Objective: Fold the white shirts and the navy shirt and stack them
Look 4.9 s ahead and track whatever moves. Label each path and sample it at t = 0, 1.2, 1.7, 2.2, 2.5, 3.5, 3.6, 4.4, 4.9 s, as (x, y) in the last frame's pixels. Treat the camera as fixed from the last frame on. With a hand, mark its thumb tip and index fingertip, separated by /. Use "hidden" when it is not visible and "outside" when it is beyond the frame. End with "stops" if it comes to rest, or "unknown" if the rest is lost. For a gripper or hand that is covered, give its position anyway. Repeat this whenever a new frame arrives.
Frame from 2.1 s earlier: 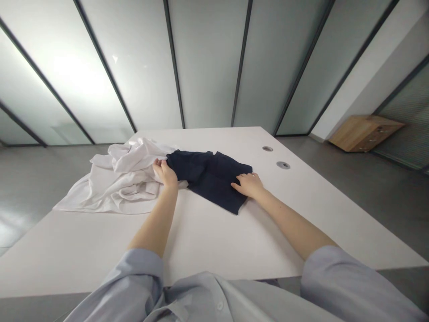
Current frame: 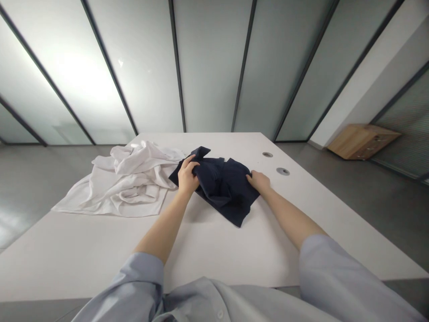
navy shirt: (218, 183) (228, 178) (149, 124) (147, 155) (139, 161) stops
left hand: (197, 170)/(200, 166) (210, 180)/(215, 173) (141, 132)/(135, 116) (147, 159)/(145, 146) (200, 175)/(202, 165) (209, 187)/(205, 176) (211, 188)/(206, 177) unknown
right hand: (248, 175)/(252, 176) (254, 169)/(252, 173) (258, 177)/(257, 180) (255, 176)/(254, 180) (247, 170)/(245, 173) (236, 183)/(235, 178) (231, 187)/(233, 177) unknown

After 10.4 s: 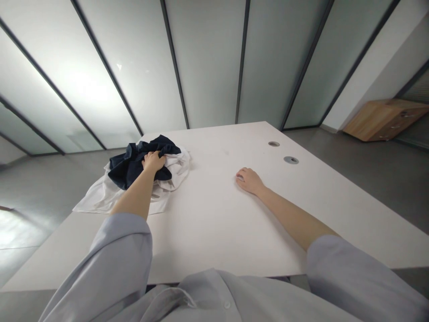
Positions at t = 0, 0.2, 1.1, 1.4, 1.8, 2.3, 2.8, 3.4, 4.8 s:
navy shirt: (141, 162) (142, 161) (197, 173) (220, 177) (228, 171) (234, 170) (235, 176) (239, 178) (226, 161)
left hand: (166, 156)/(160, 152) (163, 154)/(162, 153) (239, 184)/(241, 185) (249, 196)/(243, 203) (236, 179)/(233, 184) (215, 172)/(216, 171) (235, 197)/(227, 176) (209, 170)/(206, 163) (226, 172)/(222, 172)
right hand: (237, 179)/(236, 177) (237, 179)/(236, 177) (261, 161)/(257, 161) (245, 169)/(240, 168) (242, 174)/(245, 168) (259, 167)/(269, 165) (260, 161)/(265, 156) (250, 176)/(263, 178) (229, 163)/(235, 161)

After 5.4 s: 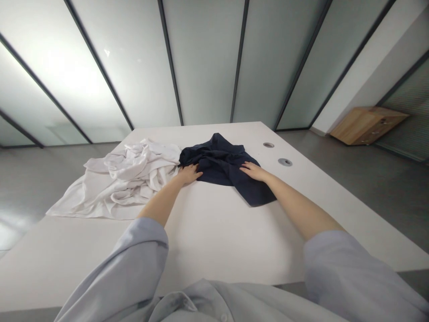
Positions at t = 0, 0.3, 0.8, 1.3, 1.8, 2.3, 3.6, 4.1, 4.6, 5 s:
navy shirt: (223, 165) (223, 173) (222, 180) (225, 185) (223, 191) (224, 198) (225, 201) stops
left hand: (202, 173)/(199, 165) (200, 199)/(198, 168) (205, 190)/(201, 173) (213, 179)/(206, 169) (211, 186)/(204, 175) (209, 178)/(202, 170) (204, 171)/(192, 162) (211, 174)/(205, 166) stops
right hand: (239, 168)/(239, 165) (240, 170)/(243, 163) (244, 169)/(249, 163) (244, 174)/(248, 171) (237, 175)/(244, 166) (242, 173)/(244, 166) (246, 166)/(251, 162) unknown

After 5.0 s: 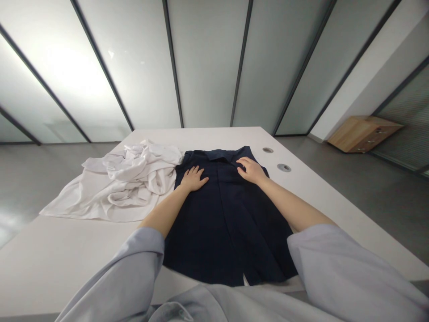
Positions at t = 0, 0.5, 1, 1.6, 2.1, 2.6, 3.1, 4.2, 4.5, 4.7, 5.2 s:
left hand: (208, 178)/(203, 170) (208, 179)/(203, 170) (199, 168)/(189, 157) (206, 175)/(201, 167) (203, 177)/(200, 170) (203, 177)/(201, 170) (203, 177)/(200, 169) (181, 155)/(174, 151) (172, 152)/(172, 152) (184, 150)/(184, 151) (204, 167)/(204, 162)
right hand: (238, 168)/(235, 162) (242, 170)/(246, 165) (246, 168)/(249, 164) (227, 165)/(228, 156) (229, 156)/(228, 157) (228, 154)/(225, 151) (234, 173)/(232, 169) stops

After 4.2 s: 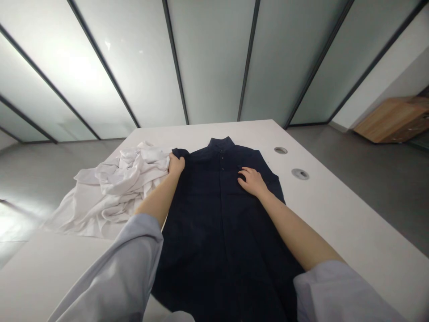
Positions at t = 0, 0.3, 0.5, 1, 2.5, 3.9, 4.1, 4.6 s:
left hand: (180, 159)/(174, 154) (170, 157)/(171, 156) (183, 154)/(183, 155) (206, 173)/(206, 166) (205, 177)/(203, 169) (208, 152)/(208, 150) (207, 147)/(210, 146) (210, 159)/(206, 155)
right hand: (239, 178)/(238, 174) (239, 178)/(238, 173) (239, 178)/(238, 174) (238, 178)/(238, 171) (241, 177)/(245, 171) (234, 151)/(232, 150) (240, 142)/(236, 146) (235, 157)/(237, 154)

